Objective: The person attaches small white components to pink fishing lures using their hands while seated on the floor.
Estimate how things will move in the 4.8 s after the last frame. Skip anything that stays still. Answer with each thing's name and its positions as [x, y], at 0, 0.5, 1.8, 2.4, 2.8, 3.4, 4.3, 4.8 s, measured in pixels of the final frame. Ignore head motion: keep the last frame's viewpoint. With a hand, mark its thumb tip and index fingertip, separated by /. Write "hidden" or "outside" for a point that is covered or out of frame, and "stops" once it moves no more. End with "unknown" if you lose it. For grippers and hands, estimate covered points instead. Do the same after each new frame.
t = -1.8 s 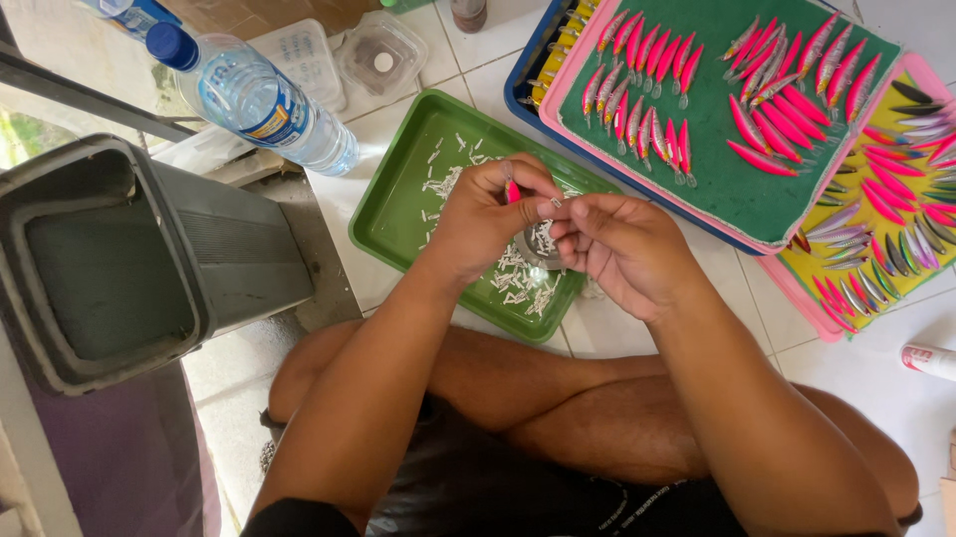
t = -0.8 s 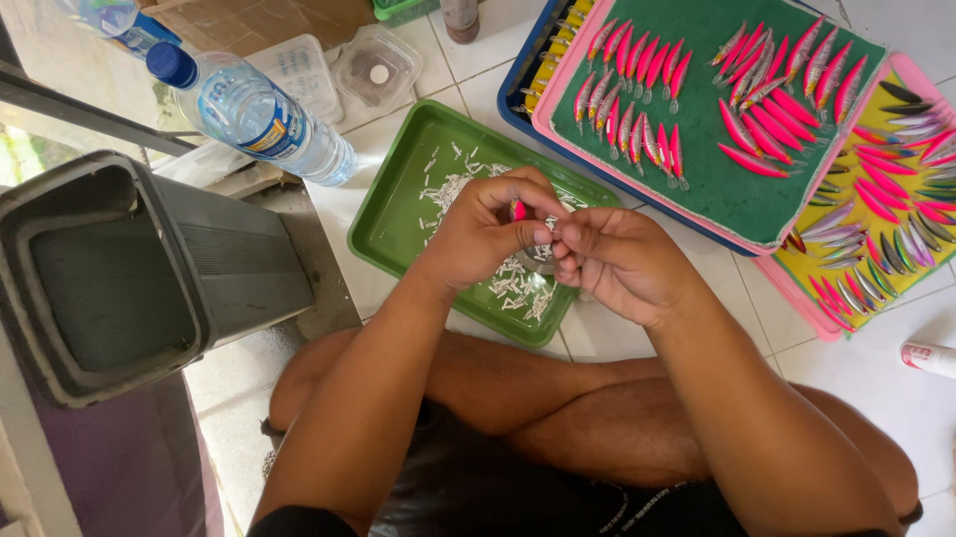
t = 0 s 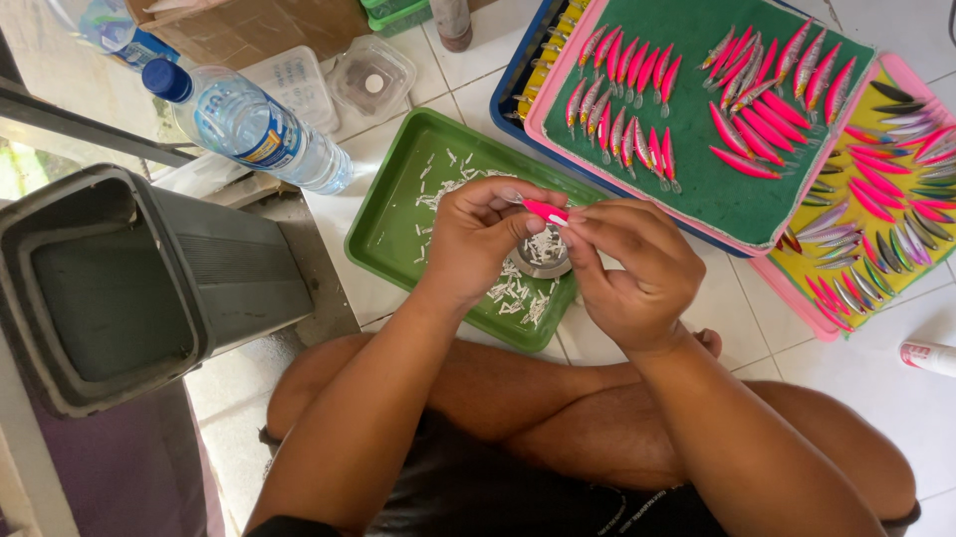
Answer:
small white strip: [557, 219] [550, 217] [546, 214] [546, 214] [547, 213] [542, 212] [533, 212] [531, 221]
left hand: [554, 221]/[546, 192] [556, 222]/[552, 195] [552, 219]/[550, 192] [552, 219]/[550, 192] [553, 217]/[550, 190] [550, 206]/[549, 186] [532, 194]/[544, 179] [527, 202]/[553, 175]
right hand: [564, 218]/[567, 221] [556, 218]/[559, 220] [555, 212]/[556, 217] [554, 213]/[555, 218] [555, 212]/[558, 217] [557, 208]/[555, 212] [532, 233]/[540, 226] [526, 249]/[543, 217]

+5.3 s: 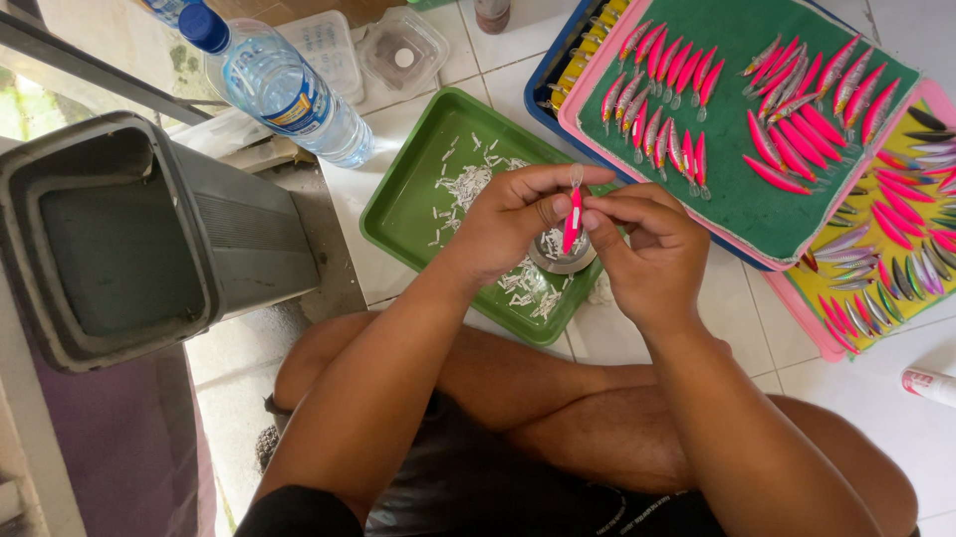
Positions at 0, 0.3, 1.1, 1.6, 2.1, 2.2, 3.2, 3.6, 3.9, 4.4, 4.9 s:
pink fishing lure: [572, 219] [574, 222] [577, 199] stops
small white strip: [575, 218] [577, 222] [582, 203] stops
left hand: [574, 198]/[600, 171] [579, 202]/[604, 176] [578, 197]/[581, 180] [582, 196]/[583, 180] stops

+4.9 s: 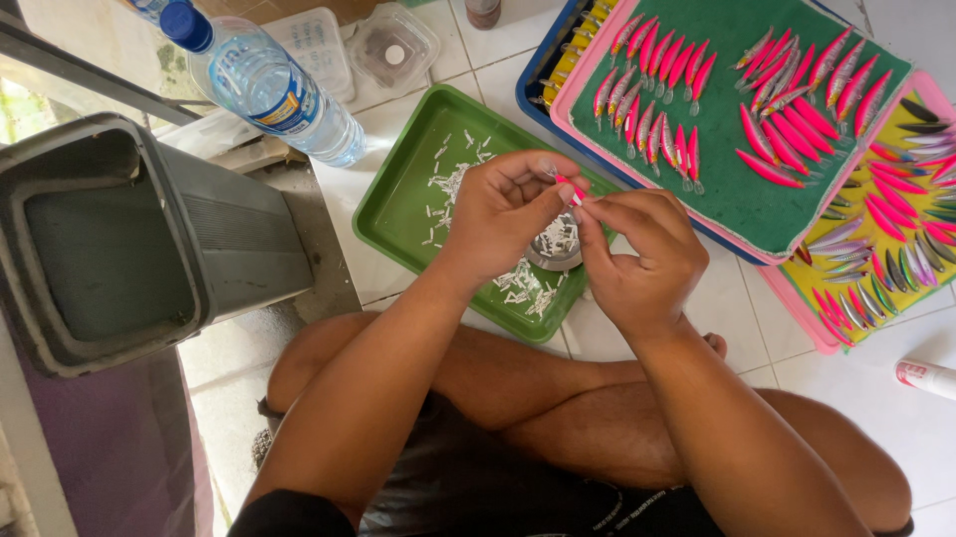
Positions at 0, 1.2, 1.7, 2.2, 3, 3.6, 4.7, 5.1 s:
pink fishing lure: [572, 191] [567, 218] [563, 213] [567, 207] [546, 164] [583, 98] stops
pink fishing lure: [626, 31] [626, 31] [626, 31] [626, 31] [626, 31] [626, 31] [626, 25] [541, 173]
left hand: [574, 189]/[577, 169] [567, 203]/[588, 171] [564, 196]/[586, 164] [570, 199]/[586, 166] [558, 188]/[549, 173] [527, 159]/[526, 145] [511, 136]/[515, 136] [546, 189]/[556, 177]
right hand: [579, 200]/[581, 206] [569, 205]/[579, 217] [565, 220]/[579, 217] [572, 214]/[588, 209] [549, 221]/[565, 201] [578, 126]/[590, 126] [645, 25]/[641, 43] [568, 140]/[563, 144]

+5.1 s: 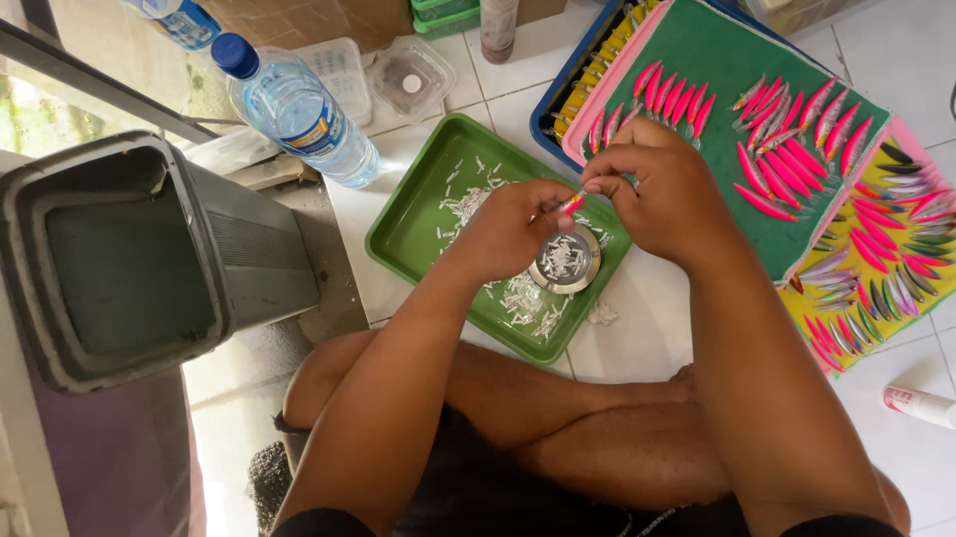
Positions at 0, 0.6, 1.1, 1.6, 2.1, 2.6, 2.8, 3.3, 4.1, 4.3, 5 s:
pink fishing lure: [572, 204] [509, 148] [503, 150] [582, 237] [596, 252] [592, 245] [589, 244] [583, 241] [574, 242] stops
left hand: [567, 218]/[576, 207] [531, 156]/[516, 148] [521, 160]/[521, 157] [608, 257]/[617, 230] [628, 268]/[627, 251] [616, 266]/[615, 257] [616, 261]/[613, 253] [617, 255]/[614, 247] [612, 250]/[608, 240] stops
right hand: [591, 174]/[586, 177] [517, 262]/[525, 251] [510, 265]/[515, 264] [630, 251]/[628, 256] [621, 260]/[620, 266] [622, 259]/[617, 253] [627, 255]/[620, 256] [626, 250]/[617, 256] [625, 245]/[617, 253] [623, 247]/[615, 253] [617, 246]/[613, 252]

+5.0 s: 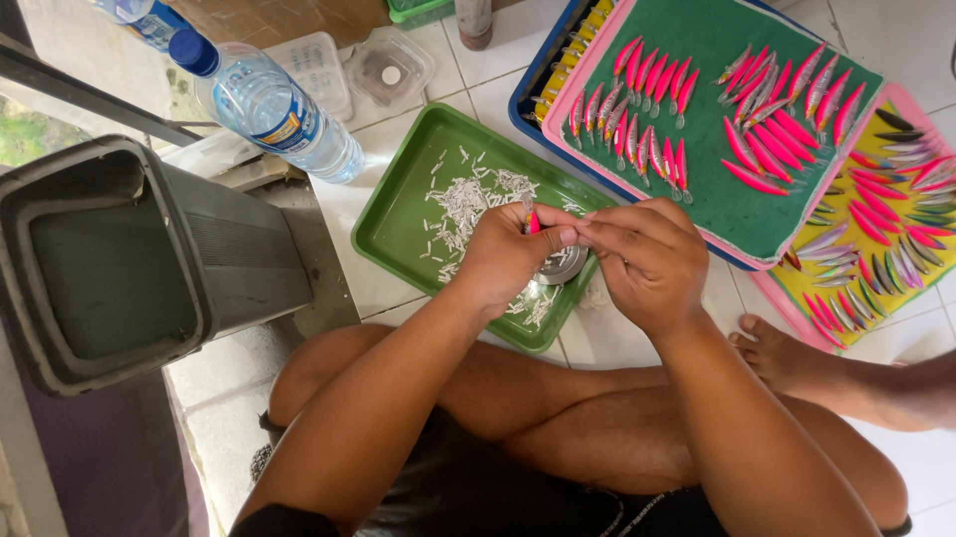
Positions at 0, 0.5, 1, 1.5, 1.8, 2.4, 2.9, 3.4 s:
pink fishing lure: [533, 222] [532, 218] [492, 184] [495, 185] [496, 185] [495, 186] [495, 187] [505, 193]
left hand: [583, 231]/[579, 222] [577, 233]/[573, 221] [541, 188]/[536, 174] [546, 189]/[541, 175] [547, 190]/[542, 176] [544, 189]/[541, 177] [545, 190]/[542, 176] [557, 209]/[553, 189]
right hand: [582, 225]/[579, 232] [584, 228]/[579, 228] [566, 248]/[564, 243] [556, 264]/[551, 262] [555, 267]/[552, 263] [554, 250]/[548, 243] [567, 234]/[572, 235] [576, 219]/[558, 216]

